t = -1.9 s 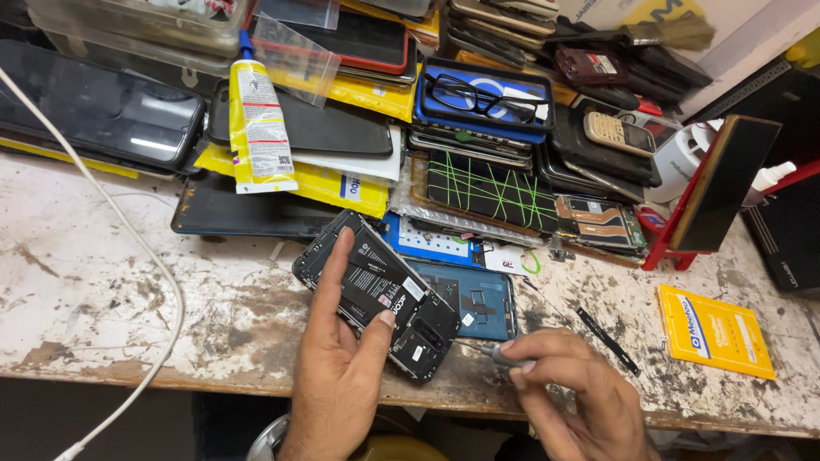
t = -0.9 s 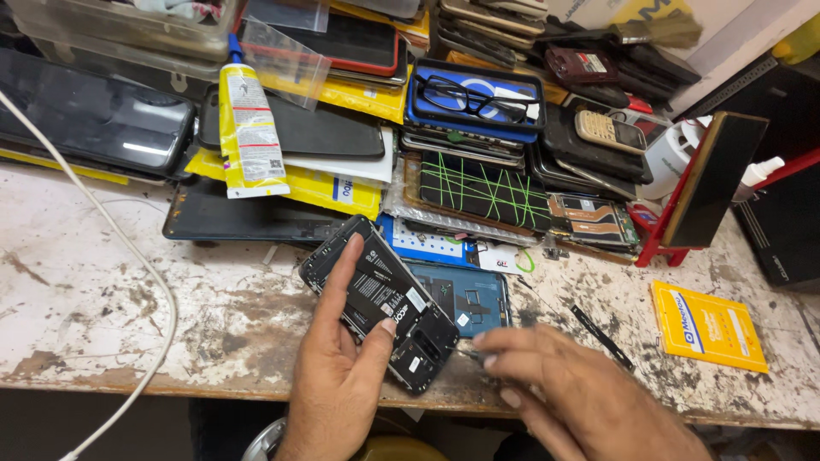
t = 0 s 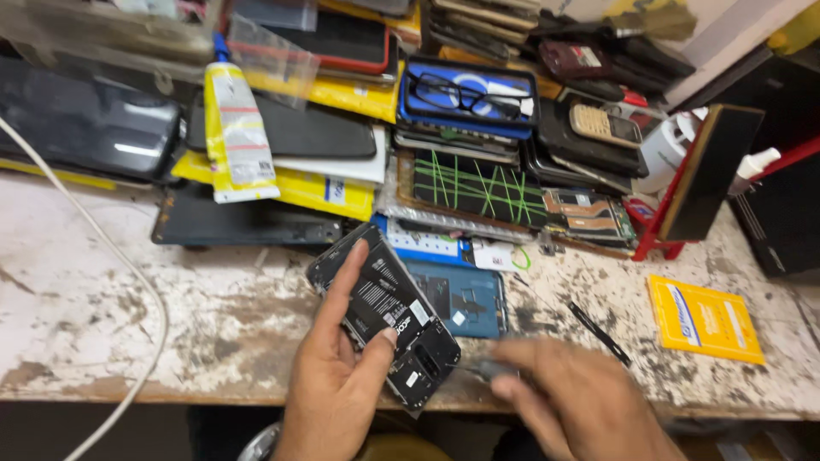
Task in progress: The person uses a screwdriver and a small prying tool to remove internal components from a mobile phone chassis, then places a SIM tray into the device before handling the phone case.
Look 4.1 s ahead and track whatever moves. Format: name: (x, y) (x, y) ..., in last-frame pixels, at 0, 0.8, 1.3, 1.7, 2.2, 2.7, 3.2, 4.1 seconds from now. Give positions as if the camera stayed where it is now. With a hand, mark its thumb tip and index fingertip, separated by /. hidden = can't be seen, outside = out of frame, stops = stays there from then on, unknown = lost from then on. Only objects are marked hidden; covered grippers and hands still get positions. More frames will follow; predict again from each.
black opened phone chassis: (384, 315) (383, 318) (381, 325) (382, 329) (392, 348) (386, 346) (385, 345) (387, 362)
small grey screwdriver: (489, 370) (490, 375) (498, 297) (504, 290) (485, 321) (475, 327) (467, 331) (466, 290)
left hand: (392, 334)/(363, 246) (390, 335)/(362, 248) (382, 335)/(357, 255) (389, 327)/(395, 289) (405, 324)/(413, 314) (396, 320)/(405, 319) (392, 321)/(399, 319) (398, 337)/(404, 323)
right hand: (497, 382)/(492, 336) (499, 391)/(492, 358) (488, 310)/(488, 290) (491, 301)/(495, 280) (483, 337)/(497, 311) (472, 341)/(482, 315) (465, 347)/(473, 321) (460, 306)/(469, 282)

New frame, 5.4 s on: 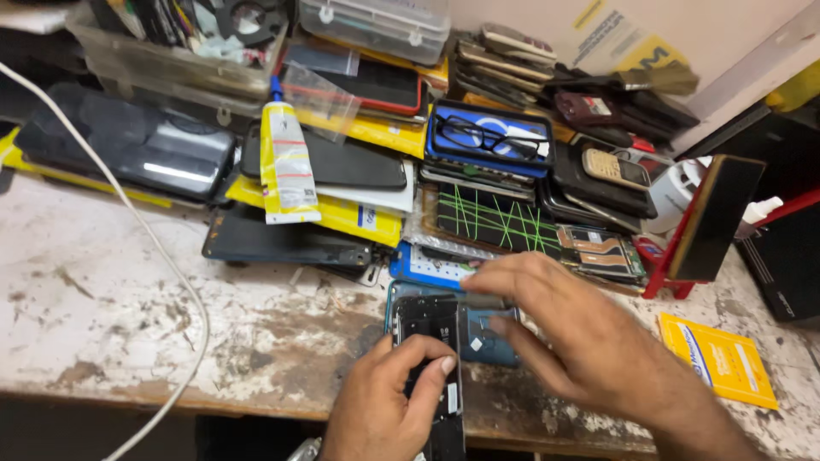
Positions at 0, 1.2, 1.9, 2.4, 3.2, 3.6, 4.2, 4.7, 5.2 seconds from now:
black opened phone chassis: (429, 389) (430, 381) (428, 379) (425, 381) (425, 379) (421, 375) (418, 372) (416, 372) (420, 380)
small grey screwdriver: (484, 300) (497, 293) (480, 297) (469, 299) (474, 298) (472, 298) (493, 346) (479, 345) (454, 303)
left hand: (443, 365)/(447, 359) (443, 356)/(445, 345) (442, 353)/(445, 343) (439, 353)/(442, 342) (435, 351)/(438, 340) (430, 349)/(435, 337) (425, 339)/(431, 340) (423, 338)/(429, 334) (432, 350)/(436, 344)
right hand: (488, 330)/(475, 284) (514, 306)/(503, 288) (501, 315)/(485, 292) (488, 329)/(466, 292) (485, 328)/(463, 290) (479, 330)/(472, 298) (507, 361)/(508, 347) (494, 362)/(493, 346) (468, 322)/(464, 303)

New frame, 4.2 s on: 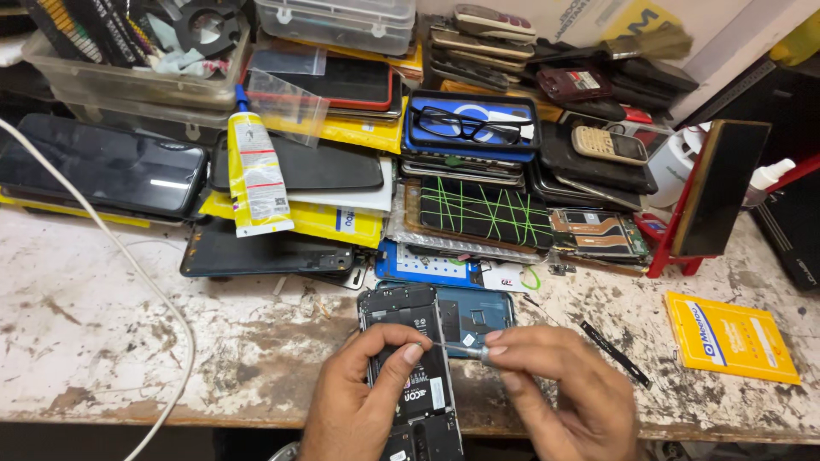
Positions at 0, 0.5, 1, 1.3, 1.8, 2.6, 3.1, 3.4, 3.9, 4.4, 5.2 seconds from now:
black opened phone chassis: (410, 384) (407, 385) (413, 392) (412, 386) (410, 379) (408, 369) (409, 368) (409, 366) (409, 366) (407, 369) (403, 364)
small grey screwdriver: (487, 353) (471, 353) (437, 309) (422, 300) (420, 298) (416, 289) (417, 289) (412, 287) (410, 287) (411, 275) (398, 271)
left hand: (415, 348)/(423, 347) (413, 347)/(421, 341) (424, 359)/(429, 350) (421, 354)/(426, 346) (419, 348)/(425, 341) (420, 345)/(425, 339) (419, 342)/(424, 330) (418, 340)/(425, 330) (417, 340)/(423, 330) stops
right hand: (504, 369)/(502, 355) (489, 371)/(486, 354) (455, 329)/(446, 310) (438, 318)/(429, 299) (433, 318)/(423, 298) (431, 314)/(421, 293) (435, 326)/(421, 309) (433, 322)/(419, 306) (440, 320)/(419, 300) (421, 297)/(422, 252) (376, 292)/(388, 248)

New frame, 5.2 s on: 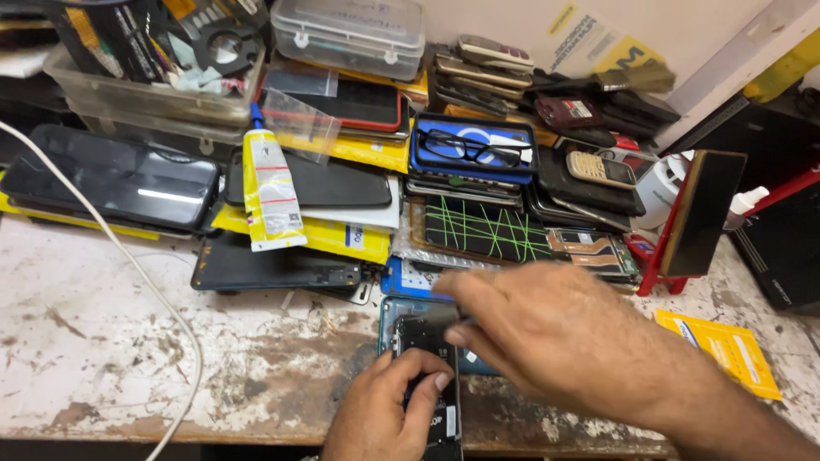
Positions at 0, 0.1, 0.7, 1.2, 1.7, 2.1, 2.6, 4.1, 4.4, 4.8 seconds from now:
black opened phone chassis: (430, 407) (429, 409) (426, 404) (427, 407) (415, 395) (416, 394) (417, 395) (414, 390) stops
small grey screwdriver: (448, 314) (442, 314) (435, 309) (427, 305) (477, 305) (490, 366) (484, 366) (477, 366) stops
left hand: (440, 379)/(445, 367) (437, 377)/(441, 369) (434, 378)/(438, 365) (430, 376)/(435, 367) (422, 363)/(426, 352) (421, 356)/(426, 348) (423, 358)/(429, 349) (418, 356)/(425, 351) stops
right hand: (427, 338)/(435, 288) (480, 334)/(512, 323) (445, 357)/(421, 318) (425, 315)/(428, 288) (474, 325)/(474, 293) (495, 381)/(504, 354) (484, 382)/(495, 357) (483, 383)/(495, 357) (482, 383)/(493, 361) (478, 384)/(490, 363)

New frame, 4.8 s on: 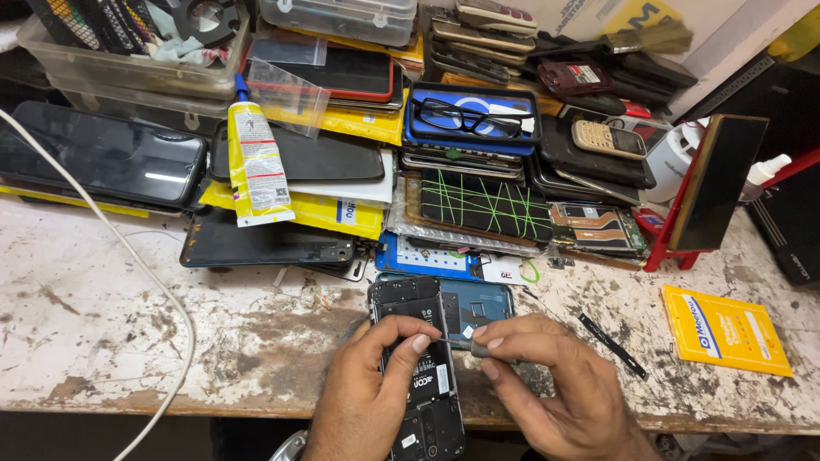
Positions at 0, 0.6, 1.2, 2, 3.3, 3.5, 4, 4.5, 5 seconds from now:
black opened phone chassis: (416, 371) (412, 365) (400, 333) (398, 333) (393, 330) (392, 330) (392, 329) (389, 325) (390, 334)
small grey screwdriver: (480, 348) (498, 350) (530, 382) (498, 383) (488, 374) (487, 374) (492, 366) (473, 364) (452, 329)
left hand: (420, 335)/(430, 332) (412, 334)/(424, 324) (402, 328)/(409, 320) (399, 326)/(408, 320) (396, 323)/(402, 317) (395, 323)/(401, 317) (393, 323)/(400, 319) (390, 320)/(398, 315) (376, 311)/(392, 308)
right hand: (487, 366)/(500, 344) (504, 365)/(520, 344) (539, 398)/(552, 386) (506, 401)/(517, 389) (505, 401)/(500, 367) (504, 402)/(500, 367) (501, 383)/(514, 355) (479, 382)/(465, 344) (472, 344)/(469, 318)

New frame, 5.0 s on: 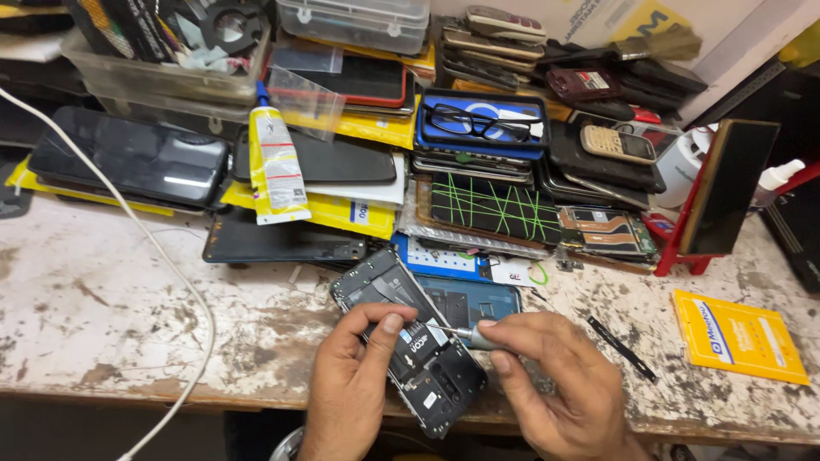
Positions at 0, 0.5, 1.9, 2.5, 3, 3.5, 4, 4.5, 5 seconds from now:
black opened phone chassis: (410, 342) (404, 344) (399, 342) (397, 335) (387, 322) stops
small grey screwdriver: (477, 338) (448, 329) (439, 327) (465, 329) (469, 356) (463, 351) (476, 347) (469, 351) (461, 343)
left hand: (397, 318)/(412, 315) (388, 322)/(407, 319) (374, 313)/(398, 314) (376, 315)/(400, 291) (395, 342)/(395, 273) (397, 342)/(398, 275) (395, 343)/(397, 277) stops
right hand: (497, 354)/(494, 327) (462, 345)/(459, 321) (451, 345)/(449, 321) (484, 351)/(479, 328) (497, 390)/(477, 356) (493, 386)/(467, 351) (502, 375)/(508, 346) (493, 375)/(482, 343) (462, 359)/(456, 328)

